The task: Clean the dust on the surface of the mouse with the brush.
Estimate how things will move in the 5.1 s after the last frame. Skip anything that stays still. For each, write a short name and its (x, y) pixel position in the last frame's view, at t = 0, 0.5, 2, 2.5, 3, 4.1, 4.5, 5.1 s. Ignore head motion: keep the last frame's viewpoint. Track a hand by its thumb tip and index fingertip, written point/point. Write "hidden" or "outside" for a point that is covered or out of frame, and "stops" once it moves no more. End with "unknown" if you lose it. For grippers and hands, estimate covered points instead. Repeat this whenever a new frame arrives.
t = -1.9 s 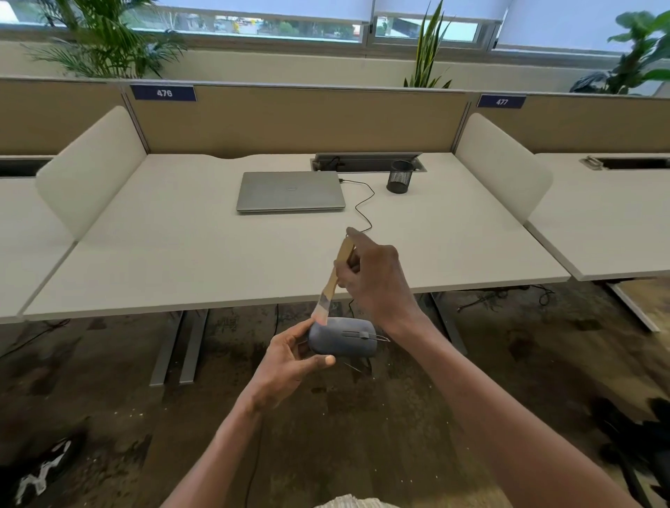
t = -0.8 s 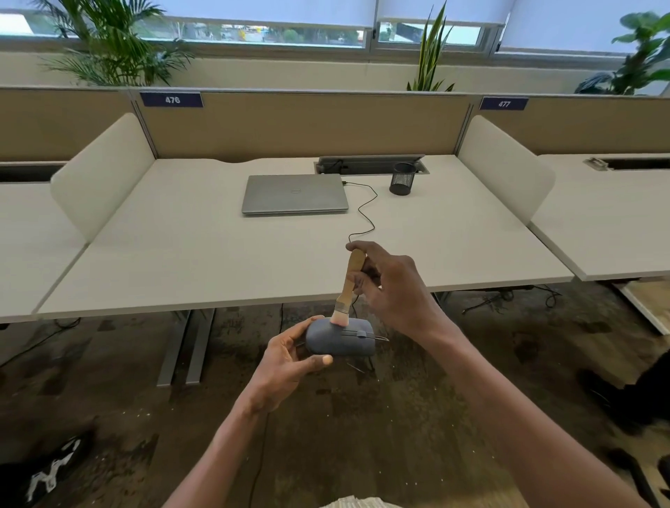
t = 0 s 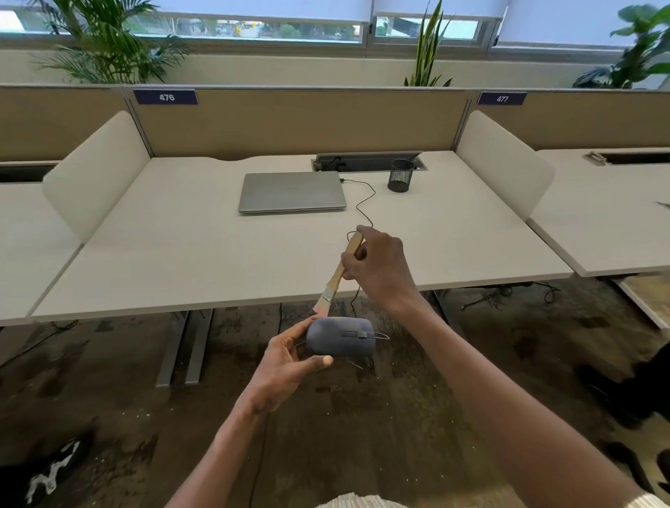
dark gray wired mouse: (341, 337) (341, 338) (336, 331) (332, 329) (331, 324) (334, 323) (329, 321) (326, 320)
small wooden-handled brush: (338, 275) (344, 274) (341, 280) (345, 285) (348, 284) (346, 287) (352, 288) (358, 287)
left hand: (333, 359)/(323, 316) (334, 361)/(324, 318) (329, 352)/(319, 312) (325, 349)/(315, 312) (327, 344)/(314, 308) (329, 345)/(317, 308) (326, 345)/(310, 308) (318, 347)/(307, 309)
right hand: (347, 252)/(352, 248) (352, 254)/(358, 248) (344, 263)/(344, 235) (347, 275)/(343, 248) (360, 273)/(347, 256) (359, 278)/(345, 259) (359, 275)/(349, 252) (359, 271)/(357, 241)

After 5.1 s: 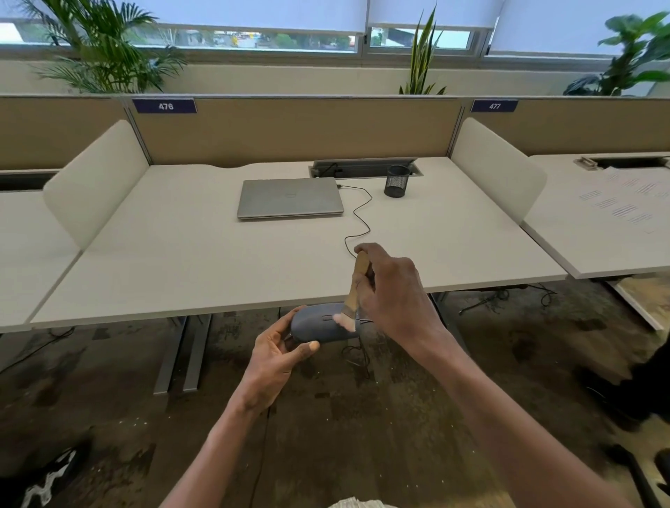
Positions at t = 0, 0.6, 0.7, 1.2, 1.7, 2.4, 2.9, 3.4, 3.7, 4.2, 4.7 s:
small wooden-handled brush: (356, 289) (365, 284) (368, 289) (370, 277) (357, 283) (363, 283) (373, 292) (363, 282) (376, 285) (377, 278) (385, 285)
right hand: (356, 273)/(354, 244) (377, 271)/(370, 251) (378, 278)/(369, 259) (381, 267)/(375, 246) (367, 277)/(359, 261) (376, 274)/(367, 263) (389, 280)/(372, 269) (381, 273)/(369, 260) (390, 278)/(378, 263) (399, 270)/(385, 256) (405, 278)/(393, 264)

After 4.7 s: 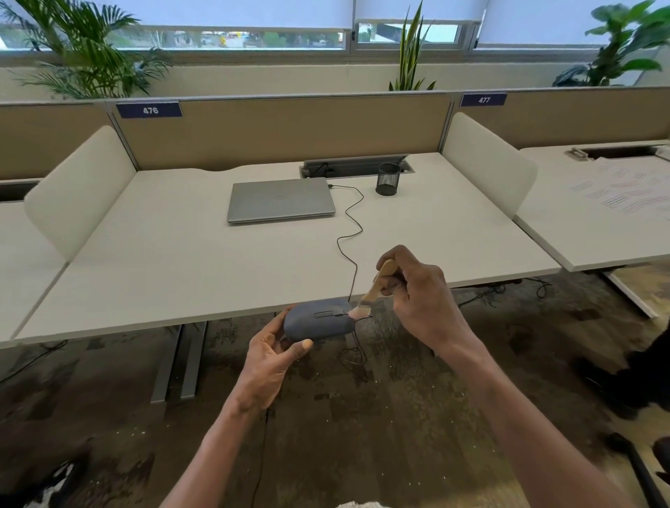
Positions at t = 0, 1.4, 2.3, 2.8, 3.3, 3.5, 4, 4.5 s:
dark gray wired mouse: (319, 319) (314, 310) (326, 323) (326, 326) (335, 335) (333, 333) (332, 331) (324, 326)
small wooden-handled brush: (375, 289) (404, 287) (370, 270) (370, 270) (328, 270) (320, 269) (329, 276) (375, 269)
left hand: (309, 348)/(300, 311) (303, 335)/(294, 301) (315, 352)/(307, 313) (319, 351)/(307, 311) (324, 359)/(315, 313) (324, 355)/(312, 311) (322, 354)/(312, 311) (314, 349)/(304, 312)
right hand: (395, 282)/(382, 268) (418, 273)/(425, 254) (383, 257)/(376, 236) (377, 253)/(379, 223) (334, 246)/(336, 236) (327, 247)/(333, 245) (338, 249)/(345, 249) (387, 246)/(395, 247)

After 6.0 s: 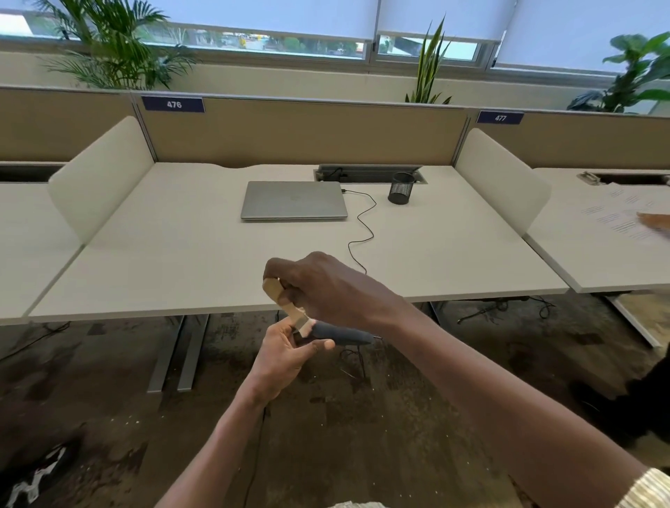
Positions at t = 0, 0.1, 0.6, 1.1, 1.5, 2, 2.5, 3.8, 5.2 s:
dark gray wired mouse: (337, 333) (337, 335) (329, 321) (315, 311) (314, 307) (321, 315) (326, 314) (325, 313) (324, 304)
small wooden-handled brush: (288, 305) (294, 314) (321, 306) (358, 301) (378, 303) (393, 289) (387, 281) (358, 315) (381, 302)
left hand: (333, 340)/(324, 324) (335, 341)/(321, 324) (326, 335)/(316, 310) (311, 328)/(301, 304) (305, 325)/(296, 298) (311, 337)/(303, 306) (321, 336)/(308, 304) (319, 334)/(310, 302) (316, 326)/(307, 297)
right hand: (291, 283)/(274, 280) (299, 291)/(283, 294) (325, 292)/(319, 285) (364, 293)/(377, 289) (386, 297)/(401, 294) (400, 281)/(408, 270) (397, 266)/(401, 256) (375, 306)/(361, 308) (391, 300)/(389, 289)

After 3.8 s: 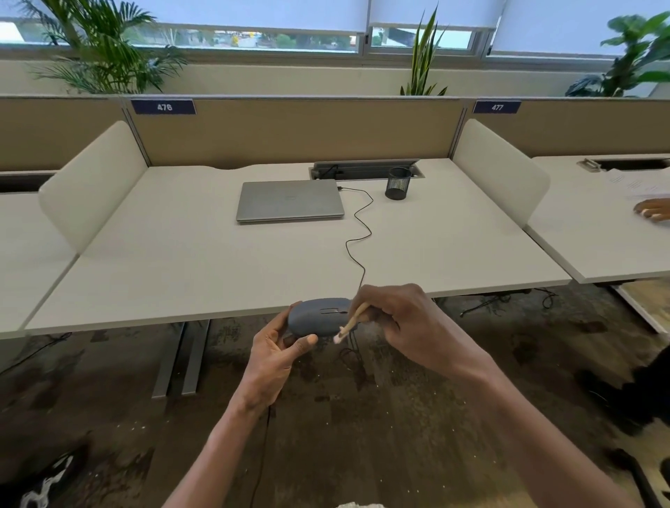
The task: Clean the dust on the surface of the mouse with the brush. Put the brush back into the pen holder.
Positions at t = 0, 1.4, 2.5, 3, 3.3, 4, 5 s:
dark gray wired mouse: (321, 317) (320, 308) (327, 306) (329, 305) (330, 302) (397, 281) (400, 199)
small wooden-handled brush: (353, 320) (378, 305) (388, 276) (407, 276) (425, 271) (497, 245) (457, 165)
left hand: (315, 339)/(306, 306) (312, 331)/(303, 301) (328, 324)/(312, 301) (328, 322)/(307, 293) (324, 323)/(308, 292) (417, 299)/(372, 281) (415, 212)/(386, 203)
right hand: (370, 311)/(356, 313) (387, 302)/(385, 292) (405, 273)/(399, 264) (423, 274)/(419, 265) (441, 271)/(438, 259) (509, 243)/(506, 233) (466, 166)/(463, 164)

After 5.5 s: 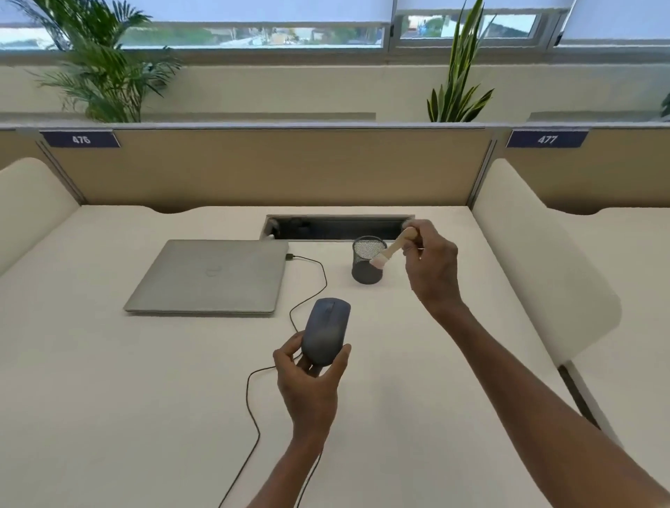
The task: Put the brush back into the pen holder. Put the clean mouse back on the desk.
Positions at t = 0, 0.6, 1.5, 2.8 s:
dark gray wired mouse: (326, 331) (344, 319) (342, 319) (362, 365)
small wooden-handled brush: (394, 247) (372, 241) (370, 250) (370, 250)
left hand: (347, 351)/(306, 339) (364, 338)/(328, 325) (365, 334)/(327, 324) (355, 392)/(358, 386)
right hand: (413, 240)/(405, 231) (385, 227)/(375, 222) (383, 235)/(388, 221) (368, 365)/(371, 365)

